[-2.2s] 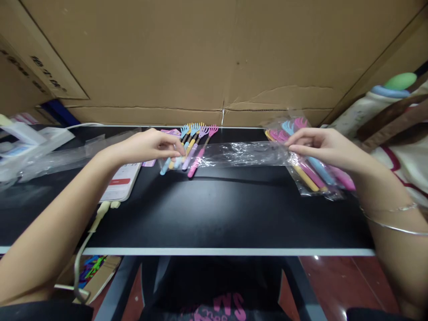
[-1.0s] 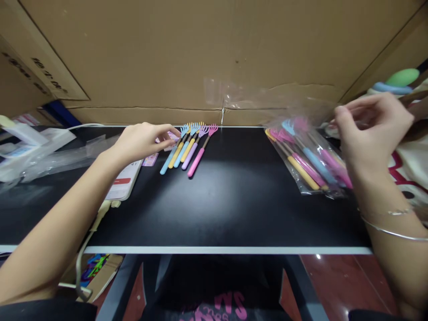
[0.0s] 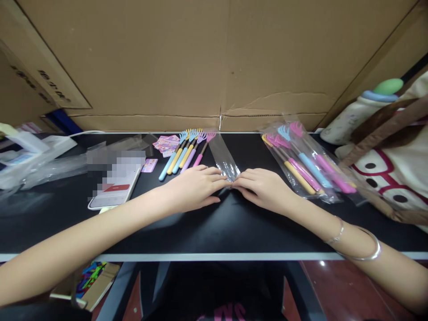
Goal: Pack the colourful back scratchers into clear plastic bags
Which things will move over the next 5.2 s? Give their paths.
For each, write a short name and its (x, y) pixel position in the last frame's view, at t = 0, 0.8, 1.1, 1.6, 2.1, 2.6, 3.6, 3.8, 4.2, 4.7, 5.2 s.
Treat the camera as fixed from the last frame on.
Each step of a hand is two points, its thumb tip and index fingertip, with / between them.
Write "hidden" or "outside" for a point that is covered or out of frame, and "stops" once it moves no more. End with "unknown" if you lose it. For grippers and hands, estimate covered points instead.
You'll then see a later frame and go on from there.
clear plastic bag: (224, 159) (234, 158) (222, 176) (227, 179) (227, 177) (230, 176) (233, 175) (232, 173) (233, 178) (234, 180) (236, 177)
left hand: (219, 199)/(230, 185) (212, 172)/(228, 153) (209, 188)/(222, 160) (214, 194)/(222, 167) (211, 191)/(220, 170) (213, 192)/(220, 170) (212, 189)/(219, 168) (212, 188)/(220, 166) (210, 189)/(220, 172) (210, 195)/(220, 172) (212, 195)/(221, 170)
right hand: (239, 186)/(233, 187) (256, 173)/(253, 180) (251, 175)/(254, 189) (251, 170)/(257, 177) (248, 170)/(259, 176) (254, 166)/(260, 174) (250, 172)/(250, 167) (248, 169)/(251, 159) (243, 181)/(244, 176) (244, 178)/(248, 177) (247, 173)/(250, 172)

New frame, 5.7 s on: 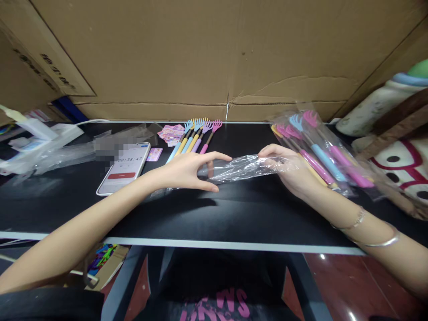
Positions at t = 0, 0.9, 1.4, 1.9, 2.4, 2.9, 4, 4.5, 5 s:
clear plastic bag: (246, 167) (246, 165) (245, 167) (249, 163) stops
left hand: (217, 189)/(229, 160) (218, 185)/(228, 159) (217, 179)/(226, 161) (217, 171)/(228, 157) (216, 167)/(226, 158) (213, 162)/(220, 158) (214, 167)/(218, 154) (214, 165)/(221, 156) (216, 164)/(220, 151)
right hand: (257, 160)/(261, 160) (258, 156)/(262, 156) (257, 162)/(263, 162) (260, 157)/(269, 158) (261, 154)/(270, 156) (261, 154)/(266, 156) (263, 152)/(268, 154) (263, 153)/(268, 153) (258, 158)/(261, 154)

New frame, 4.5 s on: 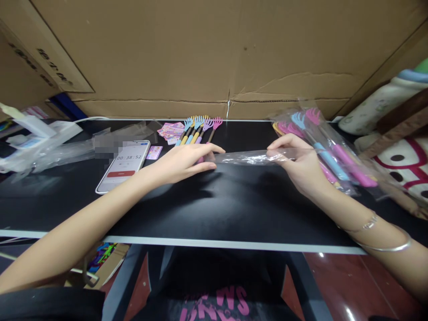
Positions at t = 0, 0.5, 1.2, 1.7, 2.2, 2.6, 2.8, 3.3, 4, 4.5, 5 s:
clear plastic bag: (254, 158) (253, 159) (246, 163) (239, 162) (238, 161) (242, 160) (243, 163) (244, 163) (243, 146) (237, 140) (237, 144)
pink back scratcher: (209, 140) (209, 140) (209, 140) (209, 140) (209, 140) (209, 140) (209, 140) (209, 140) (209, 140) (200, 146) (234, 150)
left hand: (215, 164)/(222, 154) (217, 162)/(221, 149) (216, 163)/(220, 151) (160, 133)/(164, 132) (136, 147)/(143, 148) (213, 174)/(222, 148) (222, 173)/(231, 151) (222, 168)/(227, 154) (208, 153)/(213, 142) (205, 153)/(208, 138) (204, 156)/(208, 140)
right hand: (265, 152)/(270, 152) (259, 157)/(262, 152) (256, 162)/(260, 162) (260, 159)/(264, 161) (260, 157)/(264, 162) (261, 157)/(265, 161) (260, 157)/(262, 162) (258, 161)/(261, 164) (270, 143)/(263, 154) (206, 160)/(200, 159) (237, 168)/(241, 173)

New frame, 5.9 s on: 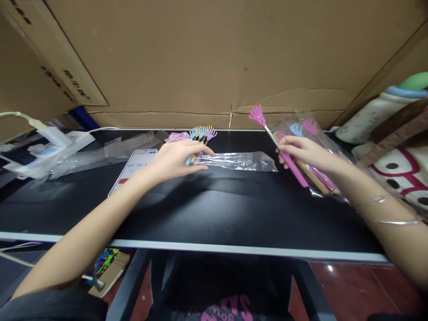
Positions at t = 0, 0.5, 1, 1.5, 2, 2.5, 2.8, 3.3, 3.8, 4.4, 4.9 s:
clear plastic bag: (231, 161) (228, 161) (221, 157) (225, 160) (224, 162) (228, 165) (234, 167) (235, 166) (234, 167) stops
pink back scratcher: (279, 146) (305, 145) (300, 160) (296, 159) (292, 161) (270, 165) (260, 168) (256, 168) (254, 168) (253, 168) (250, 168)
left hand: (208, 167)/(210, 156) (206, 167)/(210, 154) (203, 167)/(207, 151) (204, 170)/(207, 156) (205, 171)/(209, 158) (207, 172)/(212, 159) (211, 175)/(216, 160) (212, 175)/(216, 160) (211, 174)/(215, 161) (213, 180)/(219, 160) (211, 175)/(217, 162)
right hand: (276, 147)/(279, 151) (298, 148)/(294, 144) (293, 165)/(291, 163) (292, 165)/(284, 164) (286, 163)/(280, 161) (266, 171)/(262, 166) (261, 173)/(258, 169) (259, 174)/(257, 170) (260, 170)/(255, 169) (258, 169)/(255, 168) (256, 171)/(266, 169)

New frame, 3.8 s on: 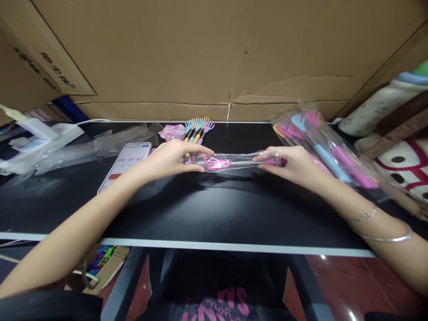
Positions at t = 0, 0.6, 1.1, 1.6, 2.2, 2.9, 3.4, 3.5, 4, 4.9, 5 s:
clear plastic bag: (231, 161) (232, 161) (230, 162) (228, 166) (225, 162) (227, 158) (232, 154) (232, 154) (231, 148) stops
pink back scratcher: (253, 162) (251, 162) (248, 163) (243, 165) (241, 162) (236, 160) (241, 156) (240, 156) (239, 150) (235, 151) (235, 150)
left hand: (207, 169)/(211, 155) (209, 175)/(215, 154) (207, 170)/(213, 156) (207, 172)/(215, 159) (205, 169)/(213, 154) (207, 171)/(213, 146) (206, 162)/(206, 146) (206, 162)/(208, 147) (202, 154)/(204, 137) (197, 154)/(207, 145) (195, 154)/(206, 144)
right hand: (259, 165)/(254, 163) (257, 163)/(254, 162) (254, 165)/(265, 163) (255, 167)/(255, 167) (259, 168)/(260, 164) (261, 167)/(261, 159) (265, 159)/(270, 155) (263, 160)/(270, 155) (264, 155)/(272, 148) (265, 149)/(266, 145) (268, 145)/(265, 142)

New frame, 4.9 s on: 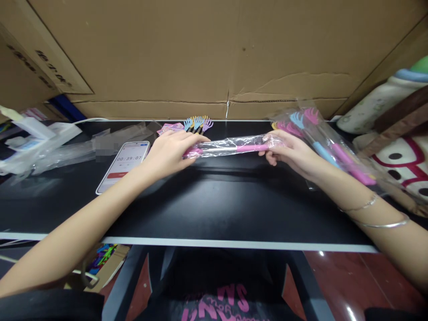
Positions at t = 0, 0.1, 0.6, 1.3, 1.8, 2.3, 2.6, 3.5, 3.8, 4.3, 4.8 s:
clear plastic bag: (231, 146) (231, 145) (232, 143) (236, 147) (234, 148) (230, 151) (229, 150) (229, 149) (229, 149) (242, 138) (250, 149)
pink back scratcher: (234, 149) (234, 148) (233, 143) (227, 150) (226, 154) (231, 152) (231, 151) (231, 150) (232, 151) (241, 140) (248, 145)
left hand: (196, 152)/(205, 143) (194, 152)/(204, 142) (194, 152)/(204, 142) (195, 153)/(205, 147) (200, 160)/(210, 148) (206, 159)/(210, 151) (207, 162)/(207, 153) (208, 163)/(204, 161) (208, 163)/(204, 162) (208, 149)/(204, 148) (226, 136)/(228, 135)
right hand: (264, 147)/(265, 143) (267, 143)/(264, 140) (281, 128)/(260, 138) (272, 140)/(253, 144) (269, 139)/(256, 138) (275, 131)/(267, 131) (277, 132)/(266, 127) (277, 129)/(262, 138) (285, 122)/(261, 135) (299, 115)/(276, 123) (300, 164)/(265, 161)

